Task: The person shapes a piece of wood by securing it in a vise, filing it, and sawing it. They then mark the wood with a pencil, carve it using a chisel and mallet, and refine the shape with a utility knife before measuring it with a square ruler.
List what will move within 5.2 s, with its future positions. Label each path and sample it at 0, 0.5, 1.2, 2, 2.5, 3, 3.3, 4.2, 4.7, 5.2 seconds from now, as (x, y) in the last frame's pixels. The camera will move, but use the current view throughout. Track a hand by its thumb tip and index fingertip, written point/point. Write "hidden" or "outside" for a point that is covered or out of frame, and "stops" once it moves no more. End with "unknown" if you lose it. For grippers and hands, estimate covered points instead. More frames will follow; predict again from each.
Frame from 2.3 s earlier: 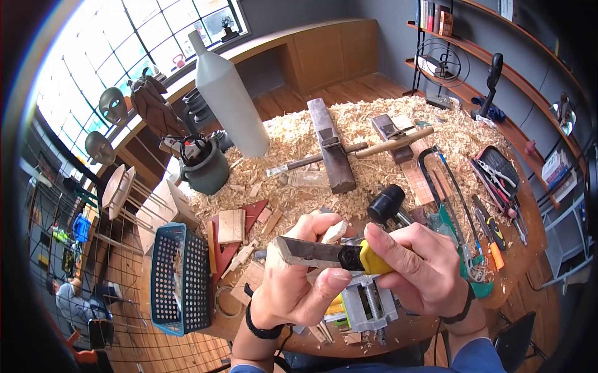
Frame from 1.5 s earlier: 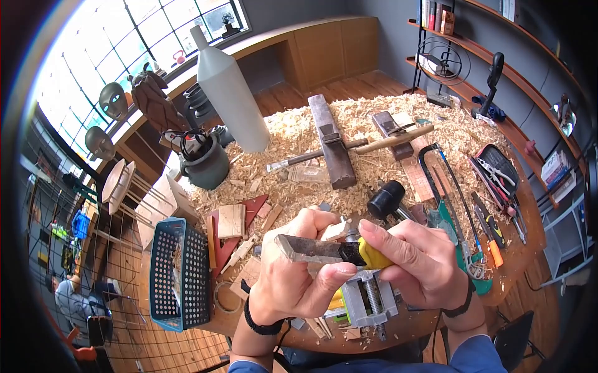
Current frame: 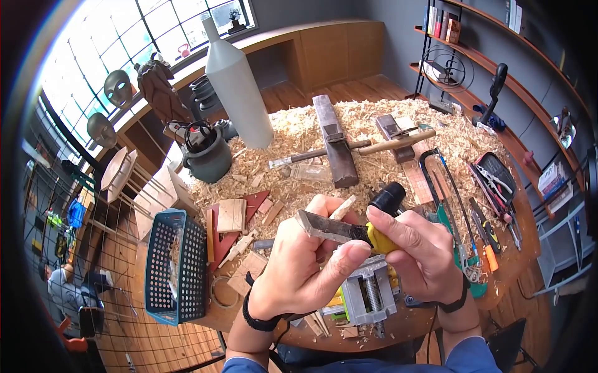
yellow utility knife: (365, 234) (367, 232) (403, 204) (373, 230) stops
left hand: (369, 253)/(354, 220) (370, 245)/(357, 231) (357, 234)/(347, 200) (362, 248)/(346, 201) (370, 240)/(337, 207) (368, 234)/(344, 201) (371, 240)/(346, 199) (367, 242)/(353, 203) (365, 234)/(353, 200) (363, 231)/(353, 206)
right hand: (379, 258)/(370, 209) (379, 255)/(371, 208) (409, 240)/(414, 182) (388, 251)/(377, 202) (381, 250)/(376, 204) (379, 249)/(380, 202) (383, 255)/(377, 204) (382, 255)/(378, 205) (379, 256)/(377, 204) (377, 255)/(377, 203)

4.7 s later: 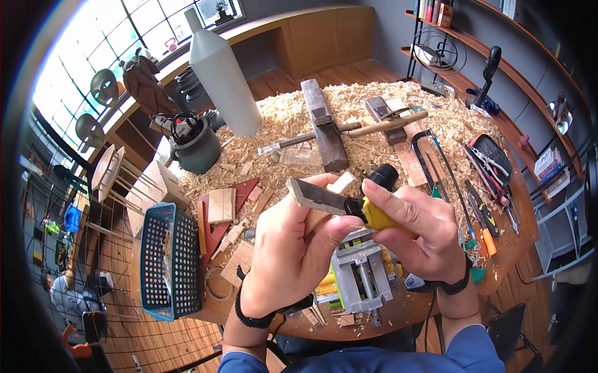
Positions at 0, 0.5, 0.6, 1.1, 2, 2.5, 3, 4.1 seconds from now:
yellow utility knife: (360, 209) (359, 208) (358, 208) (359, 207) (362, 206) (408, 174) (414, 167) (374, 202)
small pale wood piece: (324, 204) (323, 205) (322, 205) (323, 206) (326, 208) (317, 197) (313, 196) (324, 204)
left hand: (352, 217)/(337, 181) (349, 214)/(338, 187) (348, 215)/(337, 187) (351, 211)/(335, 197) (348, 215)/(338, 186) (341, 201)/(336, 183) (332, 196)/(341, 180) (333, 214)/(330, 182)
right hand: (369, 240)/(362, 184) (366, 240)/(363, 184) (367, 236)/(363, 183) (365, 241)/(362, 184) (369, 239)/(365, 183) (396, 209)/(410, 150) (416, 202)/(416, 149) (389, 216)/(370, 212)

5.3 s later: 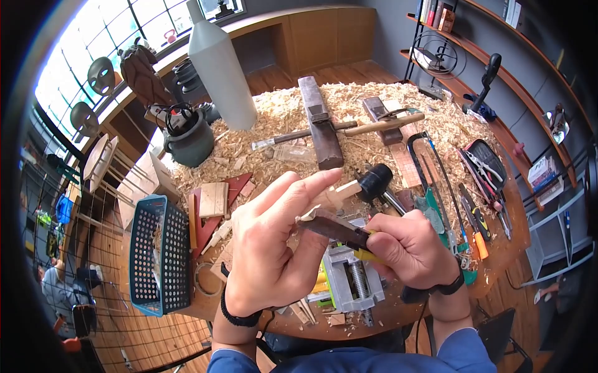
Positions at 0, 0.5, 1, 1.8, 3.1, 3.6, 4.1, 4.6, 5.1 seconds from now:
yellow utility knife: (359, 242) (365, 218) (367, 210) (370, 210) (370, 214) (370, 214) (367, 215) (368, 217) (369, 212)
small pale wood piece: (329, 199) (324, 196) (320, 211) (326, 212) (326, 215) (329, 217) (330, 212) (329, 220) (327, 219)
left hand: (324, 222)/(325, 186) (338, 226)/(329, 173) (353, 219)/(337, 199) (354, 223)/(342, 198) (359, 222)/(331, 214) (358, 223)/(335, 208) (358, 221)/(341, 166) (359, 224)/(346, 190) (355, 221)/(335, 214)
right hand: (369, 238)/(365, 240) (357, 239)/(362, 177) (360, 229)/(367, 174) (364, 230)/(372, 178) (361, 232)/(371, 183) (363, 233)/(371, 186) (359, 236)/(367, 187) (361, 237)/(370, 188) (362, 235)/(373, 187)

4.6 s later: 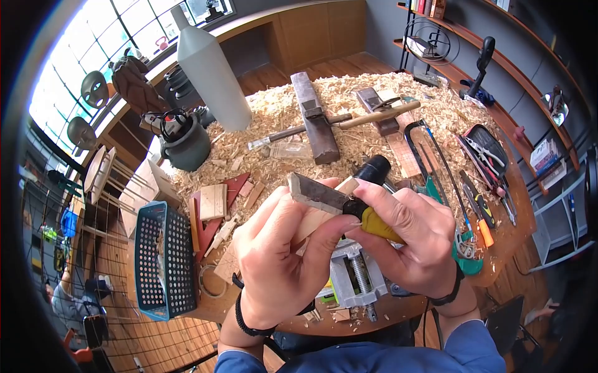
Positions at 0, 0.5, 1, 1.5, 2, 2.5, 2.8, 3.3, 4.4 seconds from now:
yellow utility knife: (359, 211) (360, 206) (361, 211) (363, 208) (363, 211) (365, 209) (368, 209) (369, 213) (368, 203)
small pale wood piece: (318, 216) (316, 215) (315, 218) (319, 212) (316, 218) (318, 215) (318, 214) (320, 219) (317, 197)
left hand: (350, 219)/(333, 184) (345, 216)/(324, 209) (348, 220)/(333, 211) (349, 215)/(326, 202) (351, 216)/(321, 226) (350, 215)/(332, 214) (347, 214)/(334, 205) (348, 219)/(339, 209) (324, 200)/(328, 174)
right hand: (354, 231)/(357, 180) (355, 229)/(362, 179) (354, 233)/(361, 182) (357, 227)/(362, 176) (361, 231)/(367, 184) (358, 229)/(364, 179) (362, 226)/(367, 178) (362, 233)/(368, 183) (360, 232)/(366, 170)

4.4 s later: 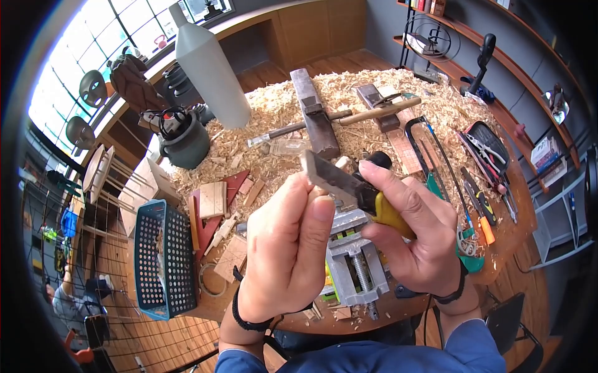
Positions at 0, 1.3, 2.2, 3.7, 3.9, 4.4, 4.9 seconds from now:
small pale wood piece: (318, 194) (317, 203) (318, 205) (332, 197) stops
left hand: (325, 197)/(328, 171) (342, 206)/(332, 207) (340, 206)/(325, 201) (334, 205)/(332, 183) (334, 208)/(330, 180) (332, 208)/(327, 181) (332, 205)/(329, 174)
right hand: (361, 230)/(367, 166) (364, 224)/(367, 171) (362, 224)/(368, 172) (380, 199)/(373, 177) (378, 202)/(370, 178) (367, 208)/(361, 184) (368, 207)/(362, 184)

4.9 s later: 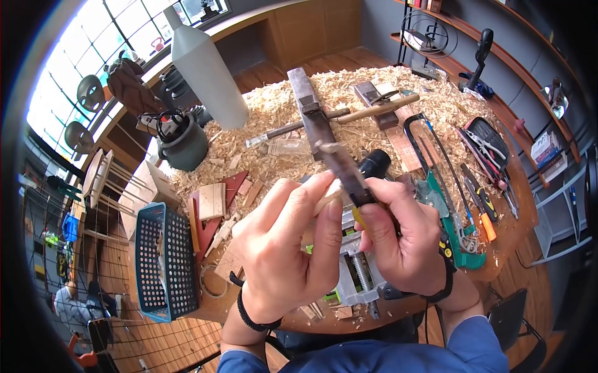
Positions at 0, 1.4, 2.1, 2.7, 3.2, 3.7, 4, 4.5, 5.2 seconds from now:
yellow utility knife: (360, 195) (375, 184) (378, 183) (382, 185) (371, 191) (382, 185) (378, 184) (384, 180) (363, 195)
small pale wood piece: (326, 198) (331, 195) (343, 197) (350, 198) (349, 205) (342, 196) (341, 199) (346, 205) (333, 207)
left hand: (328, 205)/(325, 174) (338, 201)/(332, 181) (339, 203)/(337, 181) (342, 205)/(342, 183) (344, 206)/(341, 186) (333, 202)/(330, 182) (340, 206)/(333, 187) (343, 211)/(340, 194) (338, 210)/(330, 193)
right hand: (365, 206)/(360, 183) (376, 196)/(364, 193) (380, 195)/(369, 193) (381, 197)/(373, 192) (372, 204)/(364, 198) (376, 197)/(375, 184) (377, 198)/(369, 193) (387, 191)/(380, 189) (356, 214)/(356, 199)

